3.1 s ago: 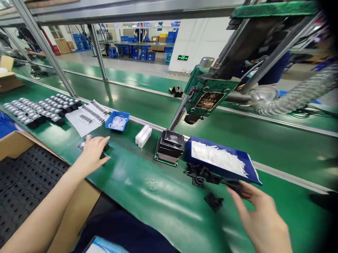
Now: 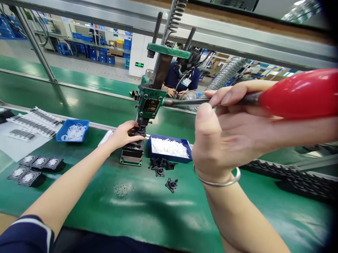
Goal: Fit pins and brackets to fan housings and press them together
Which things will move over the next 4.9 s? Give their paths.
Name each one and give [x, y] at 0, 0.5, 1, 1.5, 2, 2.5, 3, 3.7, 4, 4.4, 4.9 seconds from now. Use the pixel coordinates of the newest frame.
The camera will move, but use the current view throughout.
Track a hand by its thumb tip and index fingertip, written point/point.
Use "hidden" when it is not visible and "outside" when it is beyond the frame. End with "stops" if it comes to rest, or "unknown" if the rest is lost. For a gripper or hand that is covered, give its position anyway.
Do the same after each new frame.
black fan housing with white impeller: [136, 135] [134, 136] [134, 138] [145, 159] [210, 175] stops
black plastic bracket: [138, 130] [137, 132] [138, 133] [151, 158] [214, 172] [217, 174] stops
black stacked press fixture block: [133, 150] [133, 150] [133, 150] [133, 150] [132, 143] [131, 142] [130, 141] [131, 143] [132, 144] stops
left hand: [144, 138]/[140, 129] [143, 139]/[139, 129] [144, 138]/[139, 129] [155, 164]/[153, 150] [131, 153]/[125, 138] [132, 152]/[126, 143] [132, 152]/[127, 143] [133, 151]/[128, 135] [135, 148]/[129, 131] [134, 150]/[130, 133] [138, 145]/[137, 131]

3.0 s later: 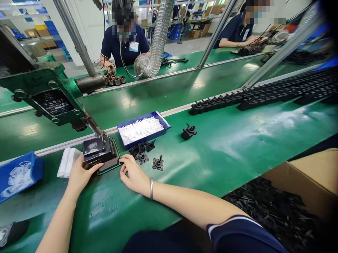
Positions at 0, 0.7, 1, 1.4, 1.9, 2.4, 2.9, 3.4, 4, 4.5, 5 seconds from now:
black fan housing with white impeller: [11, 234] [11, 234] [11, 234] [11, 234] [11, 234] [11, 234] [11, 234] [20, 233] [114, 200] [111, 204] [109, 205]
black plastic bracket: [158, 163] [158, 163] [158, 163] [158, 163] [158, 163] [158, 163] [164, 164] [157, 172] [154, 177] [123, 195] [123, 193]
black stacked press fixture block: [98, 150] [98, 151] [99, 152] [99, 152] [98, 154] [99, 157] [90, 163] [92, 159] stops
left hand: [102, 162]/[94, 154] [101, 161]/[89, 146] [99, 158]/[86, 142] [100, 161]/[88, 144] [100, 154]/[92, 139] [102, 157]/[96, 142] [86, 183]/[70, 155] [25, 230]/[27, 223] [118, 206]/[111, 186] stops
right hand: [123, 173]/[117, 163] [124, 179]/[115, 164] [124, 181]/[114, 165] [124, 179]/[115, 166] [124, 178]/[114, 168] [146, 169]/[143, 158] [152, 177]/[155, 168] [147, 180]/[146, 175] [143, 188]/[145, 184] [107, 208]/[107, 202] [107, 208]/[109, 202]

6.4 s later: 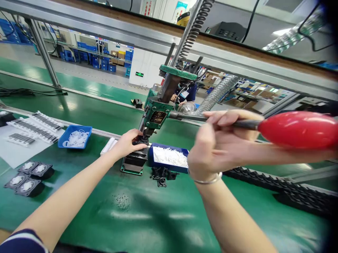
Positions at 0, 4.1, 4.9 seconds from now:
black fan housing with white impeller: [30, 188] [34, 182] [87, 192]
black fan housing with white impeller: [42, 170] [44, 171] [96, 176]
black fan housing with white impeller: [28, 167] hidden [86, 172]
black plastic bracket: hidden [173, 186] [155, 203]
left hand: [147, 146]/[143, 138] [48, 182]/[43, 162] [81, 198]/[89, 185]

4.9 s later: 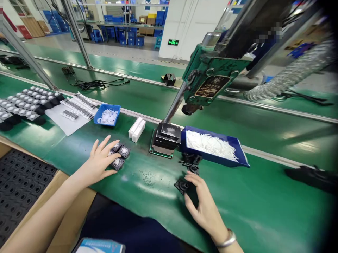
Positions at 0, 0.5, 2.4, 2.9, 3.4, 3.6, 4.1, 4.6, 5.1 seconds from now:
black fan housing with white impeller: [117, 163] [153, 178] [171, 123] [172, 124] [172, 136] [183, 165] [267, 192] [286, 198] [286, 198]
black fan housing with white impeller: [124, 151] [123, 151] [123, 151] [123, 151] [123, 151] [123, 151] [125, 151] [157, 171] [163, 176]
black plastic bracket: [183, 186] [183, 185] [177, 118] [177, 118] [180, 133] [188, 165] [276, 190] [303, 198] [303, 198]
black plastic bracket: hidden hidden hidden hidden hidden hidden [190, 167] [184, 170] [181, 178]
press lever with red knob: [275, 46] [275, 46] outside outside outside stops
left hand: [113, 167]/[118, 158] [154, 184]/[154, 172] [179, 127]/[177, 117] [182, 127]/[178, 117] [182, 140]/[180, 126] [188, 166]/[187, 153] [127, 153]/[134, 146] [160, 177]/[163, 163] [165, 183]/[165, 162]
right hand: [185, 192]/[184, 180] [180, 186]/[187, 182] unknown

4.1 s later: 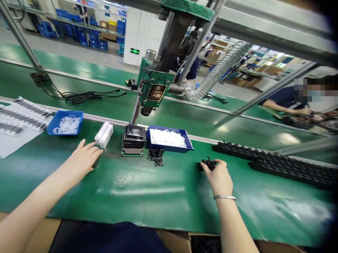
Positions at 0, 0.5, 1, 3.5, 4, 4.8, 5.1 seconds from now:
black fan housing with white impeller: [205, 167] [214, 167] [214, 167] hidden hidden [225, 164] [240, 161]
black fan housing with white impeller: [93, 161] [128, 173] [134, 177] [136, 125] [138, 128] [213, 164] [229, 160]
black plastic bracket: [209, 164] [220, 165] [220, 165] hidden hidden [230, 161] [245, 158]
black plastic bracket: [158, 162] [154, 166] [152, 173] [138, 122] [137, 123] [208, 160] [225, 158]
press lever with red knob: [201, 41] [201, 41] [201, 41] hidden [237, 33] [201, 39] [201, 39]
left hand: [96, 163]/[103, 154] [131, 179]/[133, 164] [137, 183]/[135, 163] [144, 128]/[139, 119] [146, 131]/[141, 122] [168, 181]/[173, 174] [169, 184]/[173, 179]
right hand: [202, 163]/[214, 161] [157, 165]/[156, 165] [148, 173]/[150, 170] unknown

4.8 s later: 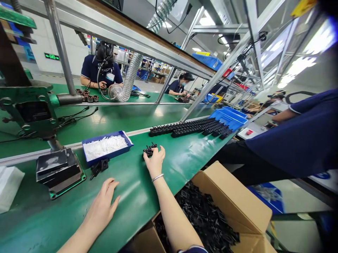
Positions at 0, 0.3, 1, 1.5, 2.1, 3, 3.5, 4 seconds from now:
black fan housing with white impeller: [153, 149] [162, 141] hidden hidden hidden hidden hidden hidden
black fan housing with white impeller: [148, 153] [158, 143] hidden hidden hidden hidden hidden hidden
black fan housing with white impeller: hidden hidden hidden hidden outside [76, 216] [71, 219] [70, 222]
black plastic bracket: [154, 145] [163, 138] hidden hidden hidden hidden hidden hidden
black plastic bracket: [148, 149] [159, 140] hidden hidden hidden hidden hidden hidden
black plastic bracket: hidden hidden hidden hidden [112, 172] [99, 197] [71, 213] [71, 215]
left hand: [116, 194]/[119, 184] [118, 196]/[121, 187] [120, 198]/[123, 189] [118, 197]/[124, 191] outside [78, 226]/[75, 205] [78, 223]/[73, 202] [78, 223]/[73, 202]
right hand: [146, 153]/[150, 150] [157, 141]/[162, 140] [169, 135]/[173, 135] [144, 147]/[146, 146] [107, 175]/[108, 164] [97, 200]/[97, 196] [70, 222]/[71, 213] [69, 224]/[70, 215]

